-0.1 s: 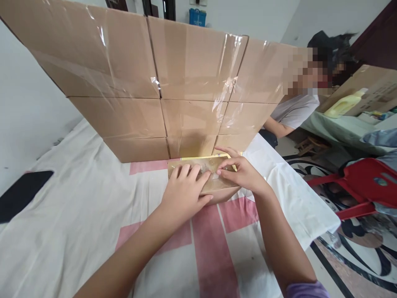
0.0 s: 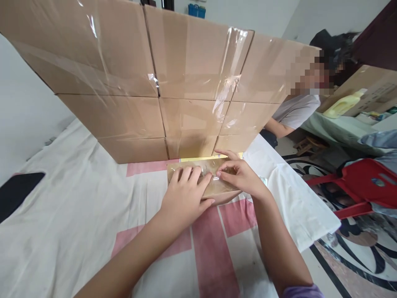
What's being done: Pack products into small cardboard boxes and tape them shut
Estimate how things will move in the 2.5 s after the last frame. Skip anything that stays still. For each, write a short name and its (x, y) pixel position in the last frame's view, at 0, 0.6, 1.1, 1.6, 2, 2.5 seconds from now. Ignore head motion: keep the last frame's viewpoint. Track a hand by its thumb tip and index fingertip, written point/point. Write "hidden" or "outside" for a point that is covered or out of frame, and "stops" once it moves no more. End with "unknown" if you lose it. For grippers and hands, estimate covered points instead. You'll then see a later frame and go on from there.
strip of clear tape: (215, 175) (215, 176) (214, 175) (216, 174) (219, 174) (224, 173)
left hand: (211, 197)/(210, 175) (211, 198)/(210, 176) (208, 196)/(216, 181) stops
right hand: (216, 173)/(217, 176) (217, 175)/(218, 177) (219, 174)/(217, 178) (217, 178)/(217, 179) (216, 178)/(219, 179) (218, 178)/(227, 173)

